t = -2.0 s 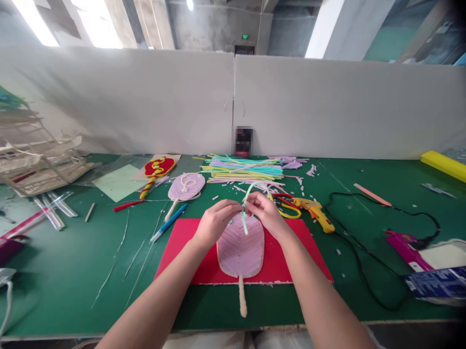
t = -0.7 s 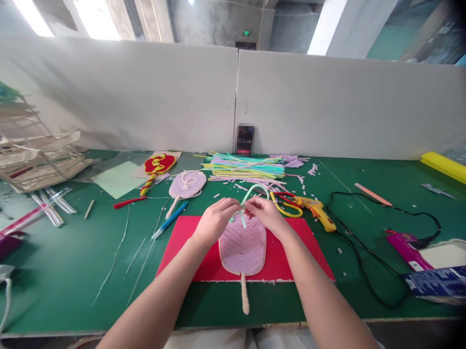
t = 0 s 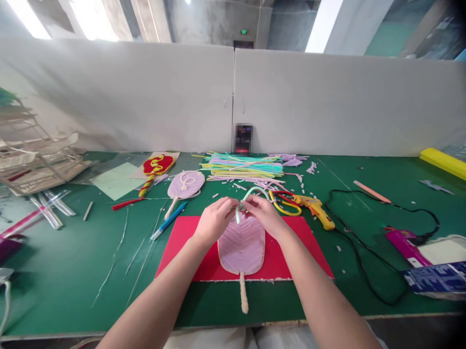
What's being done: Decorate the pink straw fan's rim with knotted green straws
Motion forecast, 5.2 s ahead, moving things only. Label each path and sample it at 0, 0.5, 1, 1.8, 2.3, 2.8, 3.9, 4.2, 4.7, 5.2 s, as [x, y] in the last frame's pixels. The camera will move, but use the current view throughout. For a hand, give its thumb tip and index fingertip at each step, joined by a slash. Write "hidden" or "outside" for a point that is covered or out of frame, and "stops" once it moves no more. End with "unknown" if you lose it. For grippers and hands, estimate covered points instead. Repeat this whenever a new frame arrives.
left hand: [236, 208]/[238, 207] [235, 206]/[238, 207] [235, 207]/[236, 207] [237, 207]/[239, 207] [234, 208]/[237, 209] [232, 199]/[235, 206] [236, 207]/[237, 211] [236, 207]/[238, 212] [237, 210]/[238, 215] [238, 202]/[237, 209]
right hand: [242, 202]/[242, 207] [243, 200]/[242, 205] [243, 199]/[242, 205] [242, 200]/[243, 205] [242, 200]/[242, 203] [242, 202]/[245, 205] [244, 197]/[243, 204] [245, 198]/[245, 209] [242, 203]/[248, 214] [241, 197]/[247, 207]

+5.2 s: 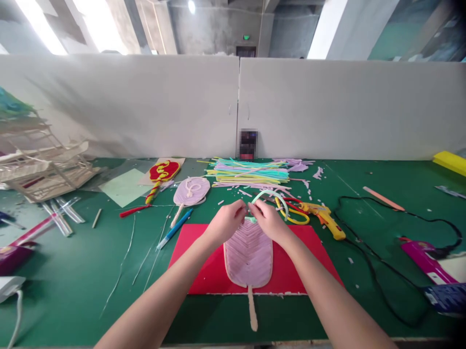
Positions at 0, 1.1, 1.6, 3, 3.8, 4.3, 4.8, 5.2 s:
left hand: [245, 211]/[245, 219] [247, 217]/[251, 220] [255, 216]/[251, 218] [248, 206]/[241, 206] [240, 211]/[236, 220] [244, 209]/[245, 216] [246, 213]/[242, 220] [248, 209]/[245, 219]
right hand: [249, 207]/[254, 217] [252, 203]/[258, 215] [252, 204]/[254, 215] [247, 209]/[246, 219] [245, 213]/[245, 224] [250, 205]/[253, 217] stops

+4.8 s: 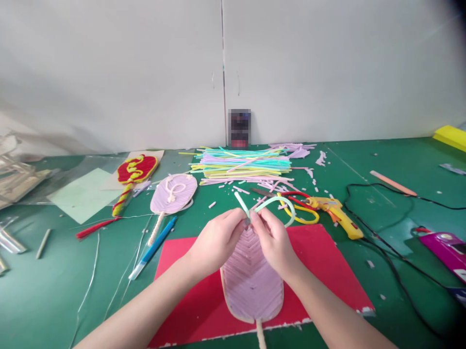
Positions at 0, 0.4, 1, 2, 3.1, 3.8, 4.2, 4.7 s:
left hand: [245, 223]/[241, 234] [249, 220]/[245, 234] [242, 222]/[241, 232] [245, 219]/[244, 232] [243, 217]/[241, 228] [236, 211]/[234, 219] [234, 212]/[240, 210] [234, 213]/[239, 213]
right hand: [252, 215]/[253, 229] [254, 212]/[256, 227] [250, 217]/[253, 230] [253, 217]/[251, 227] [251, 217]/[249, 226] [248, 218]/[249, 229] [243, 221]/[242, 231] [244, 221]/[240, 226]

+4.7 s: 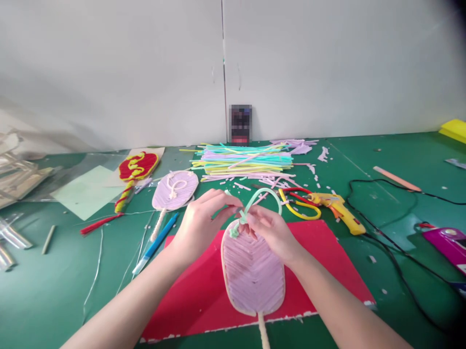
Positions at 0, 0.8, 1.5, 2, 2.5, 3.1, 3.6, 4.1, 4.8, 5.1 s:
left hand: [236, 208]/[241, 208] [240, 210]/[240, 200] [242, 212]/[240, 225] [242, 213]/[239, 225] [242, 212]/[241, 220] [238, 212]/[238, 221] [241, 212]/[241, 223] [240, 211]/[234, 221] [238, 203]/[238, 210] [240, 205]/[236, 210]
right hand: [246, 216]/[242, 222] [251, 207]/[251, 210] [251, 209]/[249, 213] [249, 211]/[247, 218] [249, 212]/[247, 218] [246, 214]/[245, 219] [247, 215]/[246, 220] [244, 218]/[243, 223] [244, 217]/[244, 223] [242, 218]/[239, 219]

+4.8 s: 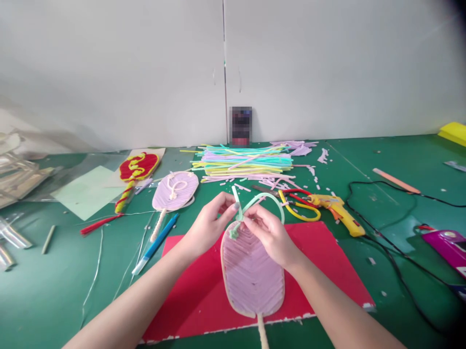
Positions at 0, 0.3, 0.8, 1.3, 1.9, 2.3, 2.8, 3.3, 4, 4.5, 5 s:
left hand: [238, 205]/[237, 211] [240, 206]/[236, 211] [242, 209]/[238, 215] [234, 221]/[244, 219] [232, 218]/[237, 212] [236, 219]/[238, 217] [237, 223]/[238, 223] [240, 229]/[236, 232] [230, 214]/[233, 210] [237, 230]/[234, 237] [249, 233]/[249, 238]
right hand: [244, 218]/[244, 224] [242, 219]/[239, 220] [239, 224]/[241, 229] [240, 225]/[245, 233] [246, 214]/[253, 223] [242, 219]/[247, 227] [239, 224]/[246, 233] [237, 233]/[244, 239] [245, 218]/[252, 225] [243, 224]/[248, 229] [245, 232]/[243, 234]

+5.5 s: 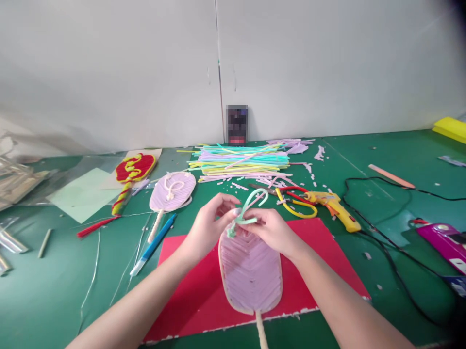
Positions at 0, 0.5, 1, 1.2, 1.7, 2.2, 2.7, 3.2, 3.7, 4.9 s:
left hand: [238, 211]/[237, 208] [241, 237]/[242, 239] [248, 216]/[234, 219] [239, 208]/[234, 217] [237, 219]/[234, 226] [235, 221]/[230, 229] [234, 219]/[231, 231] [235, 230]/[226, 242] [232, 221]/[228, 235] [234, 208]/[233, 208]
right hand: [236, 223]/[237, 229] [236, 243]/[237, 244] [237, 224]/[236, 229] [236, 222]/[236, 228] [237, 221]/[238, 227] [236, 227]/[234, 233] [236, 224]/[236, 230] [237, 236]/[235, 241] [235, 232]/[235, 237] [237, 226]/[238, 229]

